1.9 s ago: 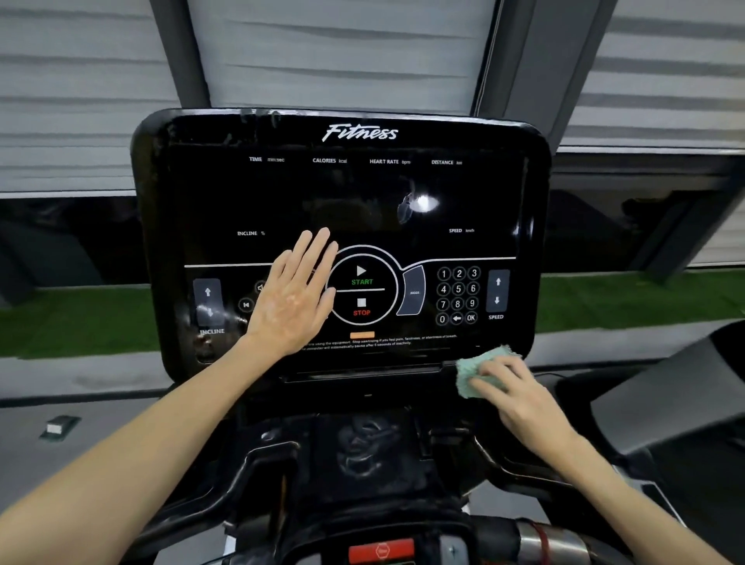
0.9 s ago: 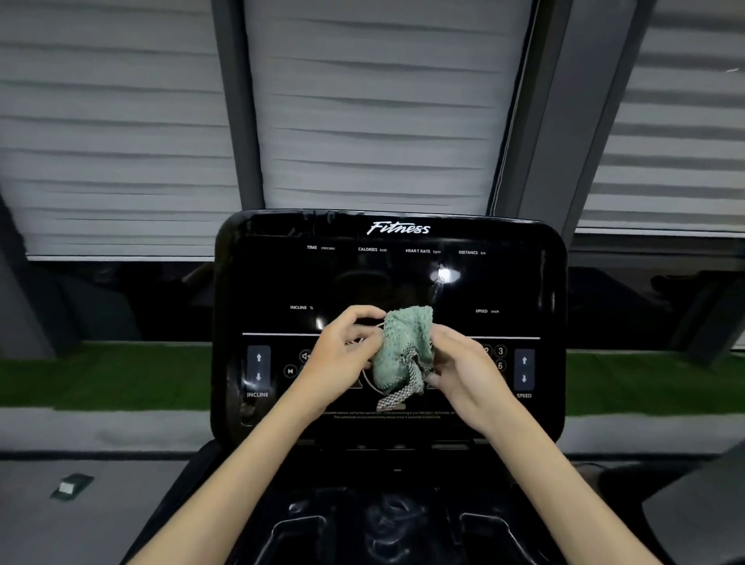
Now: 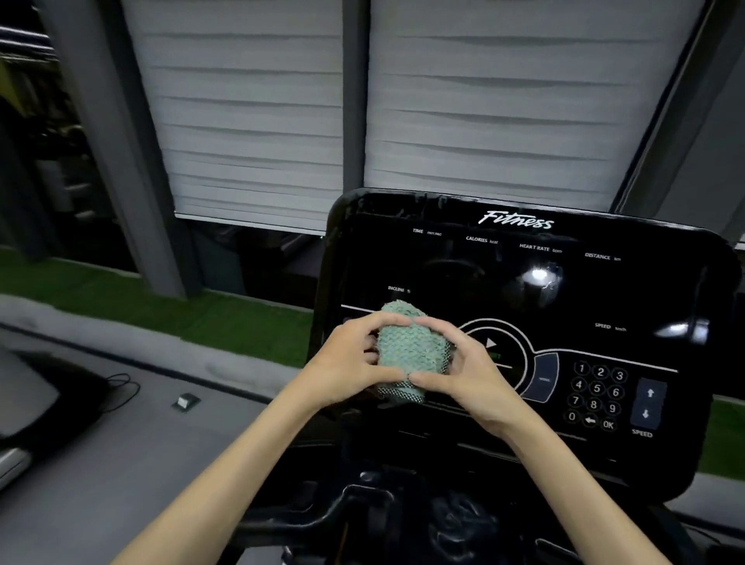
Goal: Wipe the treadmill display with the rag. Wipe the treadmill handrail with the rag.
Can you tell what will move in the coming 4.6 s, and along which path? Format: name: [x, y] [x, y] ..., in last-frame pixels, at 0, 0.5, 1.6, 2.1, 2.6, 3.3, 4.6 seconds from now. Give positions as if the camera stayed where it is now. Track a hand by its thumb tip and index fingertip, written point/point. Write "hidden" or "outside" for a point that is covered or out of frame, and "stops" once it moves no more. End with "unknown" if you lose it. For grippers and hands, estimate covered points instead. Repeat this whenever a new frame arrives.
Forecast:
green cleaning rag: [410, 352] [289, 392] [203, 489] [251, 430] [267, 428] [173, 541] [282, 408]
left hand: [408, 375]/[414, 322] [276, 395]/[277, 376] [189, 478]/[184, 462] outside outside stops
right hand: [409, 381]/[411, 322] [286, 399]/[288, 380] [200, 491]/[184, 484] [263, 436]/[251, 418] [275, 431]/[267, 408] [189, 541]/[168, 518] [289, 413]/[285, 405]

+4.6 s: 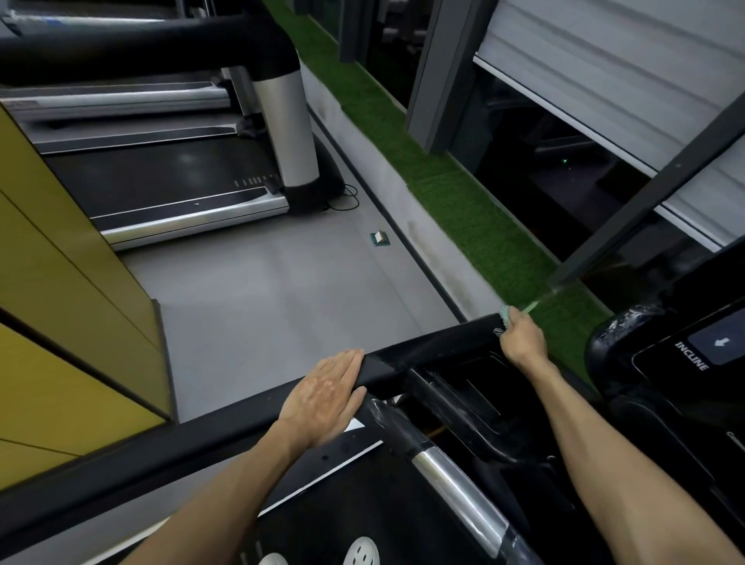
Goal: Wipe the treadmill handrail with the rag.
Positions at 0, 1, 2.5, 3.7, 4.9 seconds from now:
green cleaning rag: [506, 318] [407, 347] [354, 355] [326, 368] [446, 367]
left hand: [361, 385]/[355, 353] [361, 386]/[352, 355] [296, 395]/[291, 352] [291, 399]/[284, 387] [406, 354]/[407, 317]
right hand: [512, 329]/[509, 318] [426, 366]/[409, 333] [357, 388]/[346, 343] [357, 395]/[323, 354] [465, 392]/[448, 358]

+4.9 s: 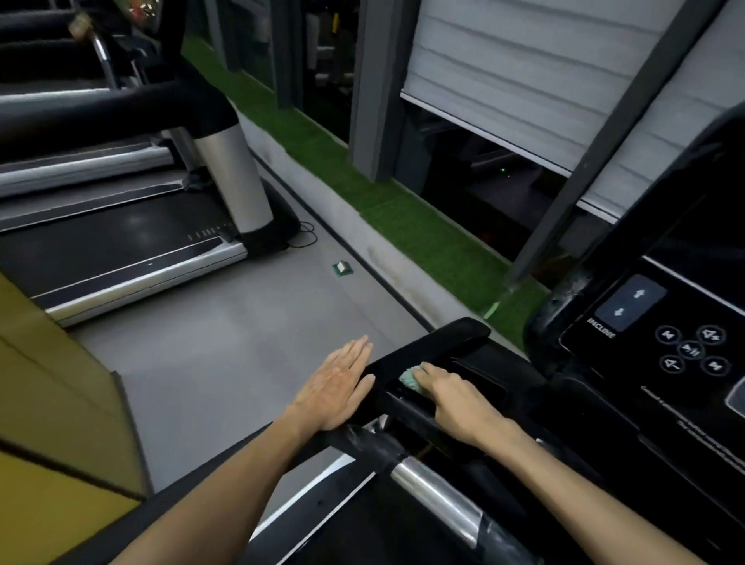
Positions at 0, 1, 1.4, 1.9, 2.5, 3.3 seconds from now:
green cleaning rag: [413, 379] [407, 400] [405, 397] [438, 407] [480, 436] [496, 390]
left hand: [373, 373]/[371, 338] [421, 358]/[435, 337] [422, 360]/[434, 336] [484, 341]/[492, 327] stops
right hand: [433, 398]/[414, 369] [418, 410]/[401, 383] [412, 410]/[397, 384] [452, 429]/[429, 384] [504, 516]/[467, 429] [509, 419]/[494, 365]

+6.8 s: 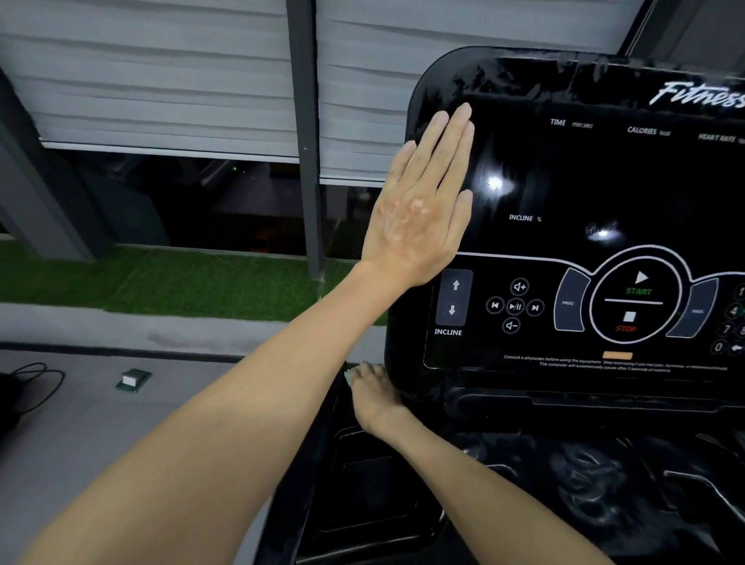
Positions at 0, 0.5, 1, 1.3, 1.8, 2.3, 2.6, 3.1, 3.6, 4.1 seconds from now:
green cleaning rag: hidden hidden [354, 402] [368, 427] [620, 334] [665, 400] [629, 411] [673, 429] [663, 424] [627, 429]
left hand: [458, 189]/[460, 121] [457, 188]/[458, 122] [458, 192]/[458, 126] [470, 193]/[463, 133] [537, 306]/[618, 302] [621, 317]/[622, 336] [588, 338]/[631, 371] [671, 343]/[687, 369] [637, 342]/[641, 363] [666, 345]/[639, 361]

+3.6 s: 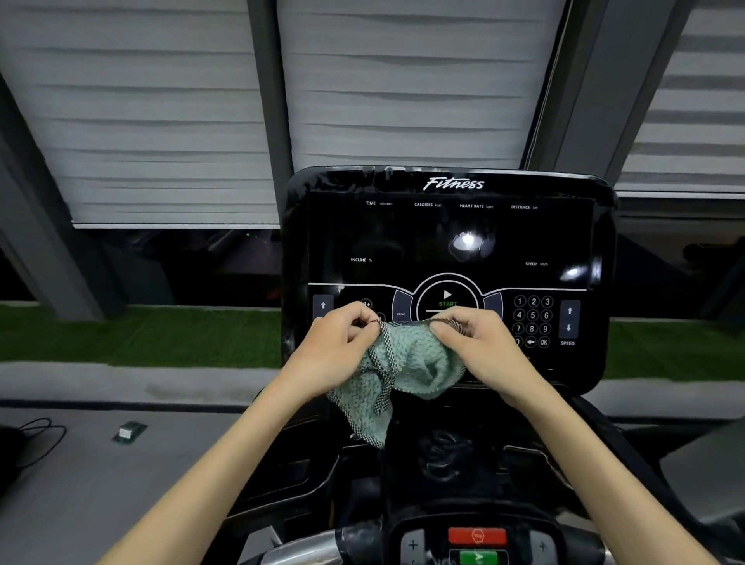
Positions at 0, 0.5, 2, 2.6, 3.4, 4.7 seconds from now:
green cleaning rag: [396, 369] [378, 374] [370, 369] [345, 391] [355, 414] [353, 437]
left hand: [377, 322]/[380, 334] [396, 323]/[386, 334] [350, 338]/[344, 348] [320, 407]/[326, 367] [339, 411]/[332, 390] [339, 479]/[324, 420]
right hand: [432, 324]/[423, 331] [391, 385]/[392, 319] [402, 339]/[388, 347] [371, 409]/[374, 361] [378, 420]/[360, 393] [367, 471]/[354, 427]

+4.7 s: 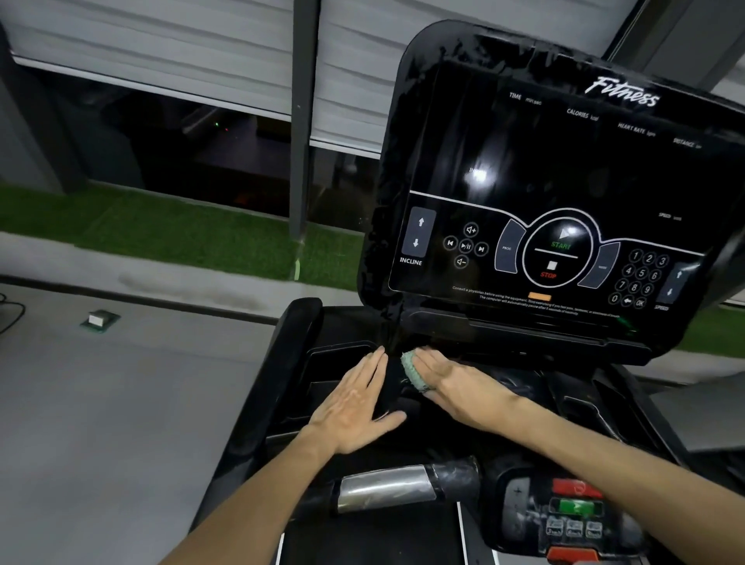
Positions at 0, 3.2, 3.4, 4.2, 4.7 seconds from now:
green cleaning rag: [414, 369] hidden [302, 436] [320, 433] [380, 404]
left hand: [404, 409]/[384, 349] [295, 377]/[286, 344] stops

